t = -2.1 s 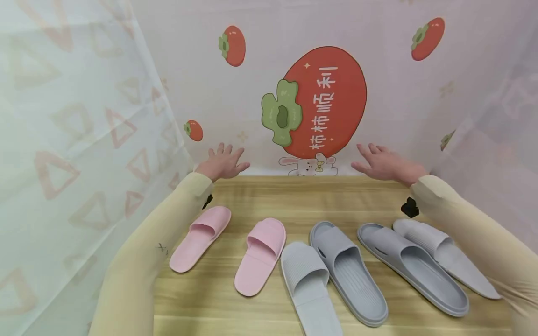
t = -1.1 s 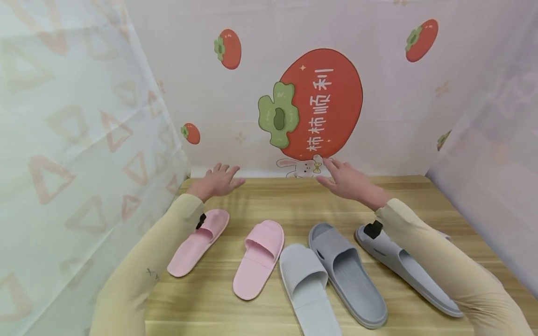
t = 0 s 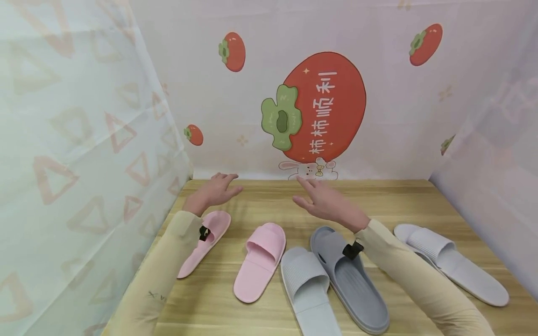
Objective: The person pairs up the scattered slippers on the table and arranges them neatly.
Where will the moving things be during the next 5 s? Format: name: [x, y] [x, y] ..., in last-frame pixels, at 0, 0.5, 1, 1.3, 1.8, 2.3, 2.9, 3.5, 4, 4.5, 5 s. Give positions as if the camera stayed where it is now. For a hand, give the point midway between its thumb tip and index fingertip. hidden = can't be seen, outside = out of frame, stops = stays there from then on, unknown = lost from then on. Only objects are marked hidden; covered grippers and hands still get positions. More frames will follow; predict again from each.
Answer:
left hand: [239, 183] [234, 191] [228, 201] [224, 207] [220, 212] [218, 218] [218, 228] [217, 231] [217, 229] [222, 228] [226, 228]
right hand: [296, 189] [287, 196] [275, 206] [270, 211] [260, 220] [256, 230] [251, 237] [255, 247] [252, 242] [255, 243] [255, 238]

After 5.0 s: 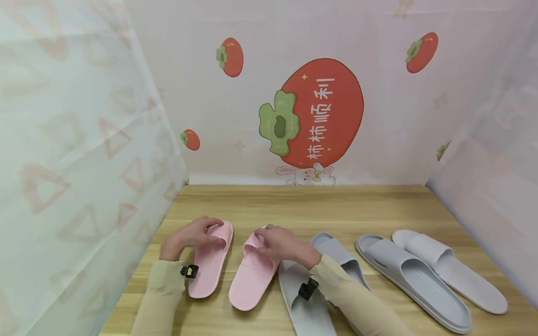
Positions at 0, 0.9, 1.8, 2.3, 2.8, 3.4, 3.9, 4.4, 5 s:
pink slipper: [211, 257] [221, 251] [235, 240] [240, 232] [244, 225] [247, 221] [250, 216] [253, 215] [255, 209]
pink slipper: [256, 267] [255, 263] [267, 247] [271, 237] [274, 229] [278, 222] [280, 218] [283, 215] [285, 210]
left hand: [223, 234] [233, 228] [245, 216] [251, 210] [253, 203] [256, 200] [259, 196] [263, 195] [266, 190]
right hand: [253, 245] [253, 241] [261, 225] [265, 217] [268, 210] [270, 205] [271, 201] [272, 199] [273, 195]

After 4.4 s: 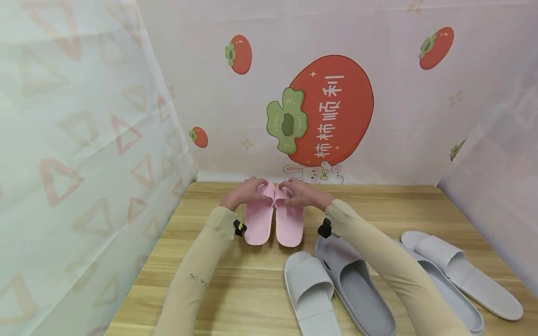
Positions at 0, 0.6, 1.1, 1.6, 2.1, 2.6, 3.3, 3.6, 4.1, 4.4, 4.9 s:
pink slipper: [260, 213] [261, 207] stops
left hand: [270, 193] [273, 188] [274, 188] [272, 187] [272, 187] [274, 189] [273, 190] [274, 190] [275, 191] [275, 189] [283, 189]
right hand: [279, 197] [280, 193] [281, 192] [279, 191] [279, 190] [280, 191] [279, 192] [280, 191] [280, 191] [282, 190] [289, 191]

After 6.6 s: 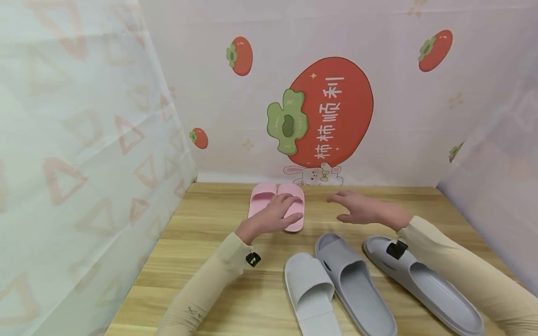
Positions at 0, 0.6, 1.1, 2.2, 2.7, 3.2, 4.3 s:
left hand: [301, 209] [301, 217] [302, 225] [301, 242] [307, 253] [312, 266] [319, 279]
right hand: [334, 211] [357, 218] [372, 224] [419, 244] [433, 254] unknown

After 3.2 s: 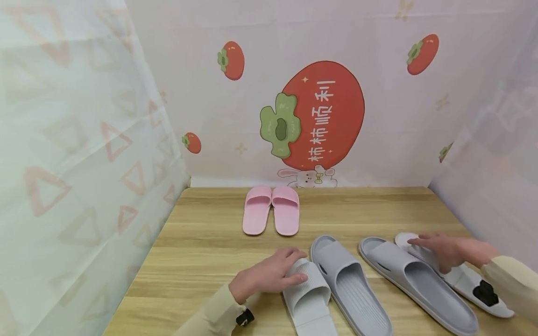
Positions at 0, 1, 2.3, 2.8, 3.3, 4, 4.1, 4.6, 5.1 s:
light gray ribbed slipper: [308, 306] [309, 307] [306, 284] [304, 275] [298, 270] [300, 258] [301, 255] [303, 248] [306, 245]
light gray ribbed slipper: [456, 273] [455, 275] hidden [437, 263] [419, 262] [390, 261] [385, 259] [374, 256] [361, 254]
left hand: [307, 269] [314, 282] [310, 253] [304, 242] [302, 237] [304, 225] [304, 224] [307, 218] [311, 214]

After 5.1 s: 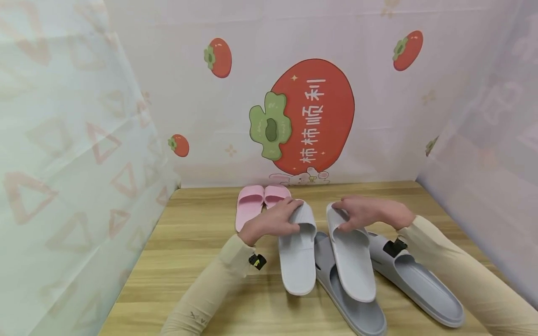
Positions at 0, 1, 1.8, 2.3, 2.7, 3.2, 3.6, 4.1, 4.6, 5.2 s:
light gray ribbed slipper: [297, 247] [299, 238] [300, 229] [299, 223] [298, 217] [302, 212] [302, 209] [303, 207] [304, 206] [306, 210]
light gray ribbed slipper: [351, 250] [335, 239] [335, 230] [335, 224] [332, 218] [333, 213] [334, 210] [335, 207] [336, 206] [338, 213]
left hand: [302, 215] [304, 207] [305, 200] [307, 195] [305, 189] [306, 185] [306, 184] [308, 182] [309, 180] [312, 185]
right hand: [338, 221] [324, 211] [324, 206] [322, 200] [319, 193] [321, 189] [321, 186] [320, 183] [321, 183] [325, 191]

